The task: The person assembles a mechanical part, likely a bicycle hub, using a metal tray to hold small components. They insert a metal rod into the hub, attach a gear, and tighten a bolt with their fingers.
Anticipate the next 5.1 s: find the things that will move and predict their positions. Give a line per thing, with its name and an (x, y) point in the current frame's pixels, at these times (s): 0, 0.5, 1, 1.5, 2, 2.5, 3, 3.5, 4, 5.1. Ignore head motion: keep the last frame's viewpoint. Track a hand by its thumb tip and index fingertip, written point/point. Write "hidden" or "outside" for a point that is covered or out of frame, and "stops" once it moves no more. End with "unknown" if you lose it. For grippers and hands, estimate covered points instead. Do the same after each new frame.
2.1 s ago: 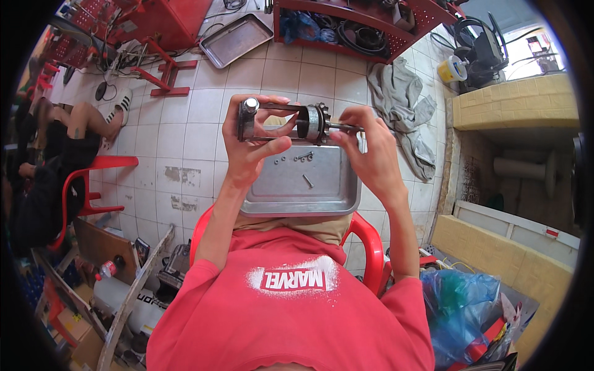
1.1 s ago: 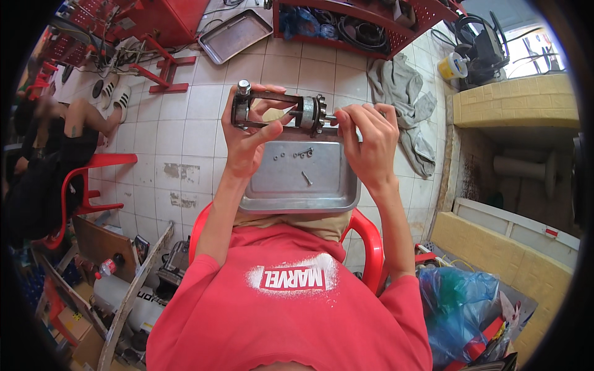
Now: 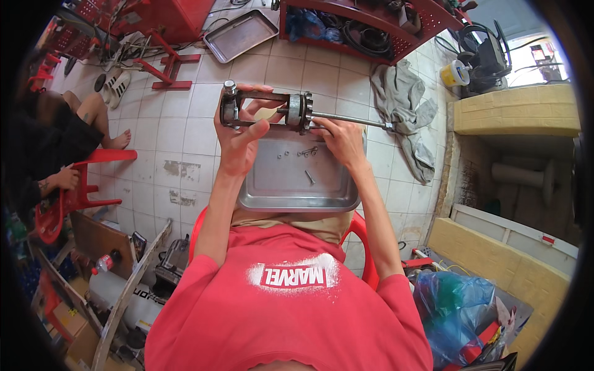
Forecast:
metal hub assembly with gear and threaded rod: (278, 109) (282, 111) (291, 117) (298, 114) (299, 110) (297, 113) (296, 116) (298, 119) (298, 121) (302, 137)
steel parts tray: (298, 172) (300, 155) (307, 154) stops
left hand: (269, 126)/(251, 87) (272, 126)/(253, 86) (280, 132)/(263, 95) (288, 129)/(273, 87) (285, 123)/(274, 83) (282, 127)/(271, 86) (281, 130)/(270, 89) (285, 133)/(271, 91) (284, 136)/(272, 93) (294, 156)/(278, 114)
right hand: (316, 129)/(317, 121) (324, 112)/(321, 100) (360, 122)/(360, 109) (343, 122)/(350, 119) (343, 115)/(353, 117) (346, 120)/(353, 120) (342, 123)/(350, 123) (335, 130)/(346, 129) (336, 130)/(347, 130) (341, 139)/(348, 139)

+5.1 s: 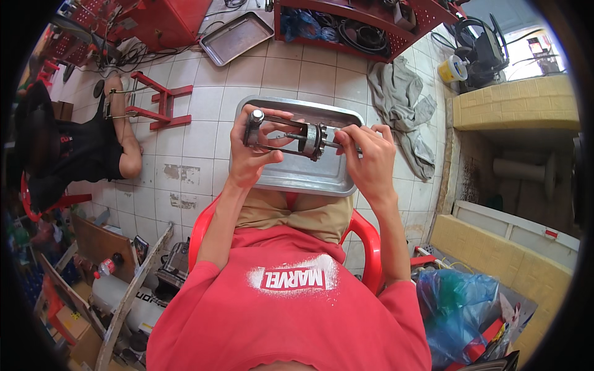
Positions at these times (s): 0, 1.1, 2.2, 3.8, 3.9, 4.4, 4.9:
metal hub assembly with gear and threaded rod: (295, 137) (291, 133) (288, 126) (280, 110) (276, 109) (283, 112) (285, 122)
left hand: (287, 156)/(270, 115) (283, 152)/(266, 110) (283, 141)/(268, 96) (284, 105)/(291, 91) (293, 107)/(278, 97) (285, 124)/(285, 93) (281, 140)/(285, 94)
right hand: (335, 138)/(342, 138) (334, 138)/(340, 138) (326, 137)/(328, 141) (309, 137)/(306, 146) (307, 140)/(306, 146) (321, 127)/(328, 130) (327, 129)/(334, 125)

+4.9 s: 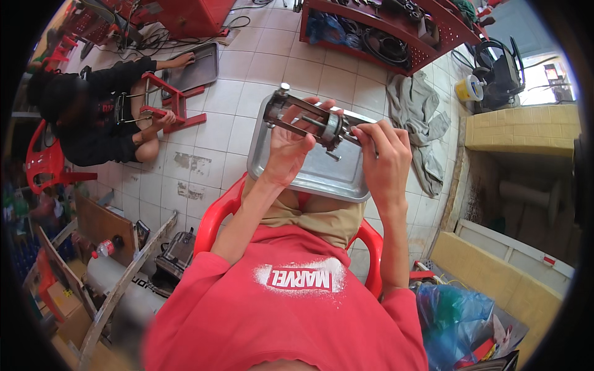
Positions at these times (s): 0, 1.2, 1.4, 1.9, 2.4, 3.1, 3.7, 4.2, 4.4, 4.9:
metal hub assembly with gear and threaded rod: (314, 122) (313, 126) (315, 127) (318, 129) (305, 125) (315, 123) (327, 141) stops
right hand: (353, 134)/(360, 131) (352, 136)/(358, 136) (354, 135)/(360, 135) (355, 138)/(361, 141) (346, 141)/(353, 140) (363, 136)/(365, 150) (367, 152)/(375, 145) (371, 147)/(377, 144) (369, 148)/(379, 144) (370, 146)/(382, 150)

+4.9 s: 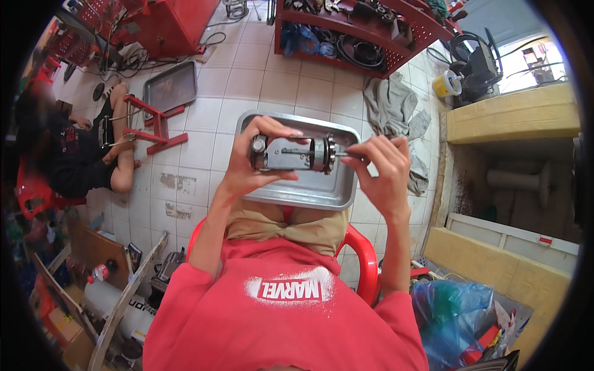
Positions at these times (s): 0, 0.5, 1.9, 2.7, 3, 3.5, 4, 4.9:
metal hub assembly with gear and threaded rod: (302, 153) (306, 149) (321, 136) (311, 138) (312, 138) (309, 103) (302, 105) (303, 111)
left hand: (300, 180)/(287, 137) (302, 176)/(289, 134) (318, 165)/(309, 118) (307, 172)/(298, 117) (309, 168)/(300, 119) (307, 126)/(296, 84) (302, 130)/(289, 89) (302, 137)/(289, 95)
right hand: (343, 155)/(355, 158) (350, 153)/(360, 152) (365, 140)/(374, 140) (364, 141)/(375, 144) (362, 139)/(371, 144) (355, 109)/(361, 111) (351, 116)/(357, 112) (349, 116)/(357, 118)

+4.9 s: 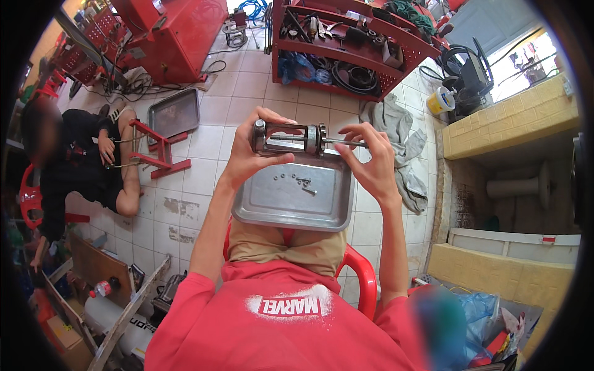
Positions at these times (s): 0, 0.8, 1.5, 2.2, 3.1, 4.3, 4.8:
metal hub assembly with gear and threaded rod: (297, 138) (298, 142) (307, 151) (303, 150) (295, 150) (289, 154) (284, 155)
left hand: (296, 162)/(284, 124) (297, 166)/(285, 127) (305, 174)/(293, 134) (301, 173)/(289, 134) (294, 171)/(281, 133) (287, 165)/(281, 130) (282, 152)/(280, 134)
right hand: (339, 141)/(347, 142) (346, 151)/(354, 127) (357, 156)/(364, 138) (348, 150)/(353, 152) (343, 151)/(349, 152) (329, 169)/(328, 183) (318, 177)/(310, 195)

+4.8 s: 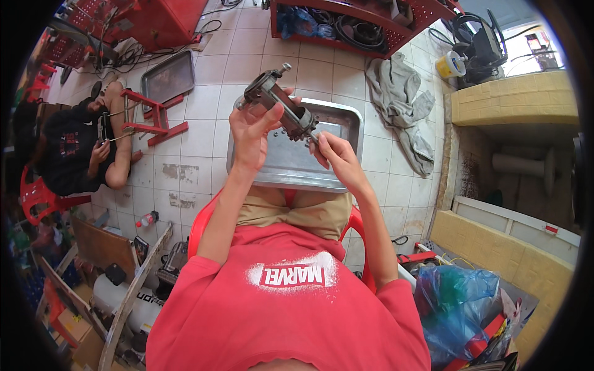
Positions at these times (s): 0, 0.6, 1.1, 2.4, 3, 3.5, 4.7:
metal hub assembly with gear and threaded rod: (283, 108) (271, 132) (274, 135) (286, 141) stops
small steel bolt: hidden (309, 136) (311, 135) (330, 106) (344, 96) (335, 99) (319, 132)
left hand: (280, 104)/(278, 84) (268, 121)/(265, 124) (281, 124)/(268, 129) (320, 113)/(322, 97) (327, 99)/(326, 85) (324, 106)/(320, 93) (304, 139)/(303, 131)
right hand: (322, 133)/(314, 152) (307, 140)/(314, 130) (312, 137)/(321, 133) (336, 111)/(337, 106) (351, 106)/(358, 94) (342, 106)/(351, 93) (316, 147)/(323, 141)

